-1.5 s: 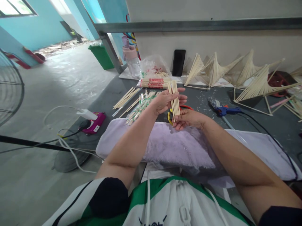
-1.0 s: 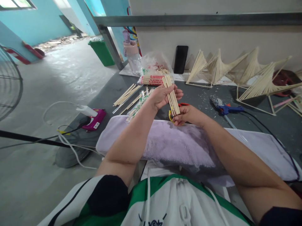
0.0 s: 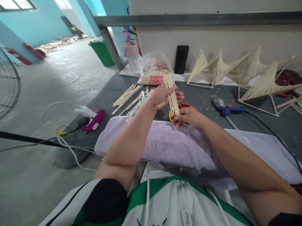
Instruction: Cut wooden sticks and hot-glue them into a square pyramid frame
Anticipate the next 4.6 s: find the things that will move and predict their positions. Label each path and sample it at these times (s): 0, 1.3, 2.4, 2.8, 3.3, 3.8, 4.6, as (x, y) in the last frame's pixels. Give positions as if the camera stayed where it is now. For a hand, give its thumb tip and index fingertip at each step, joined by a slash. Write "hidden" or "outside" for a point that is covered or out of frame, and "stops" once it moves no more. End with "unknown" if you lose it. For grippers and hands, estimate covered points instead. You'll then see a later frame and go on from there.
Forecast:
bundle of wooden sticks: (172, 95) (179, 98) (180, 99) (180, 100) (180, 99) (181, 100) (201, 86)
left hand: (177, 87)/(177, 88) (186, 87)/(189, 88) (185, 89)/(189, 88) (185, 90)/(190, 89) (188, 89)/(191, 90) (193, 88)/(188, 99) (191, 97)/(192, 91)
right hand: (171, 121)/(171, 119) (172, 110)/(171, 115) (173, 112)/(172, 116) (176, 112)/(171, 117) (177, 112)/(170, 116) (176, 117)/(171, 118) (192, 95)/(190, 98)

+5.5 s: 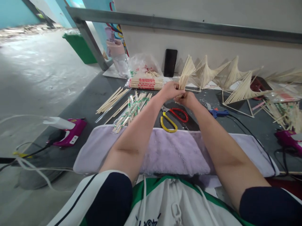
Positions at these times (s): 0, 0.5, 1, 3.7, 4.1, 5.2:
left hand: (183, 93)/(181, 93) (190, 90)/(190, 89) (190, 86)/(185, 89) (187, 82)/(186, 86) (186, 83)/(184, 87) (181, 78)/(184, 84)

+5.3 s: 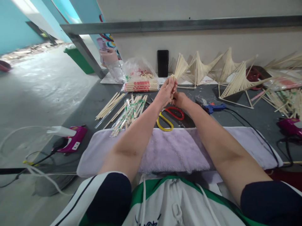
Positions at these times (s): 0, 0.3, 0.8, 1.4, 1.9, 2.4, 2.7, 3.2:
bundle of wooden sticks: (172, 90) (164, 84) (145, 112) (144, 113) (147, 114) (148, 116) (149, 113) (147, 109)
red and yellow scissors: (166, 114) (166, 114) (164, 115) (181, 92) (171, 106) stops
left hand: (171, 73)/(176, 81) (165, 63)/(169, 75) (152, 90)/(151, 103) (152, 95)/(153, 107) (158, 99)/(157, 110) (159, 101)/(157, 110) (158, 104)/(157, 110) (155, 99)/(155, 108)
right hand: (170, 101)/(168, 101) (165, 104)/(163, 103) (169, 115)/(165, 110) (185, 94)/(174, 91) (177, 114)/(166, 101) (178, 114)/(166, 101) (177, 115)/(166, 103) (178, 113)/(168, 103)

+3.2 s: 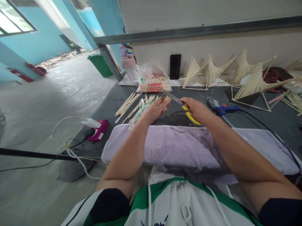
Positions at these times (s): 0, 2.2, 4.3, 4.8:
bundle of wooden sticks: (161, 107) (151, 114) hidden hidden
red and yellow scissors: (184, 106) (178, 134) stops
blue hot glue gun: (220, 109) (220, 109) (222, 84) (222, 84)
left hand: (170, 98)/(169, 106) (157, 110)/(155, 109) (167, 104)/(169, 105) (170, 104)/(170, 106)
right hand: (189, 112)/(180, 102) (178, 117)/(175, 121) (220, 94)/(219, 83) (206, 98)/(202, 93)

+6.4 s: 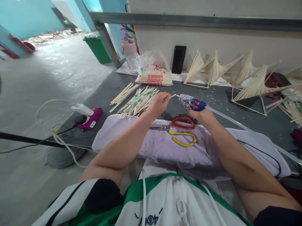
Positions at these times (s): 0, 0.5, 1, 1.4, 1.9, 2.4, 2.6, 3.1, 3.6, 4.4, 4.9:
blue hot glue gun: (194, 104) (199, 99) (209, 104) (216, 108) stops
single wooden stick: (166, 99) (165, 98) (167, 99) (169, 101) (171, 102) (179, 96) (173, 96) (175, 101) (174, 99) (177, 102) (177, 102)
single wooden stick: hidden hidden hidden hidden (174, 105) (210, 104) (213, 108) (210, 114) (198, 108) (196, 115) (197, 116)
left hand: (169, 97)/(171, 100) (167, 97)/(169, 100) (147, 97)/(146, 99) (146, 105)/(145, 105) (176, 106)/(172, 108) (186, 91)/(185, 97) (178, 95)/(178, 98) (179, 100)/(179, 105) (179, 98)/(180, 101) (181, 102)/(180, 107) (181, 102)/(180, 108)
right hand: (189, 112)/(196, 113) (194, 106)/(198, 108) (204, 110)/(211, 108) (217, 97)/(217, 94) (184, 105)/(182, 103) (214, 86)/(214, 86) (208, 93)/(207, 92) (195, 110)/(192, 102) (195, 104)/(195, 100) (185, 106)/(182, 103) (185, 105)/(183, 104)

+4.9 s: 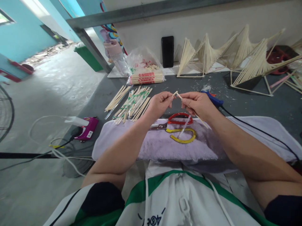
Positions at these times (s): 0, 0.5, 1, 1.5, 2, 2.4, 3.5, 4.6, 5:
single wooden stick: (169, 99) (169, 99) (169, 99) (169, 99) (169, 99) (169, 100) (169, 100) (173, 92) (172, 92)
left hand: (174, 97)/(174, 104) (173, 98)/(173, 103) (173, 98)/(173, 103) (172, 98)/(173, 102) (173, 98)/(174, 103) (173, 99)/(174, 102) (173, 99)/(174, 104) (176, 91)/(178, 95) (176, 91)/(178, 94)
right hand: (178, 101)/(176, 99) (178, 101)/(175, 100) (178, 101)/(176, 99) (178, 100)/(176, 98) (178, 100)/(175, 98) (178, 100)/(175, 99) (178, 102)/(175, 99) (181, 94)/(177, 91) (180, 94)/(176, 90)

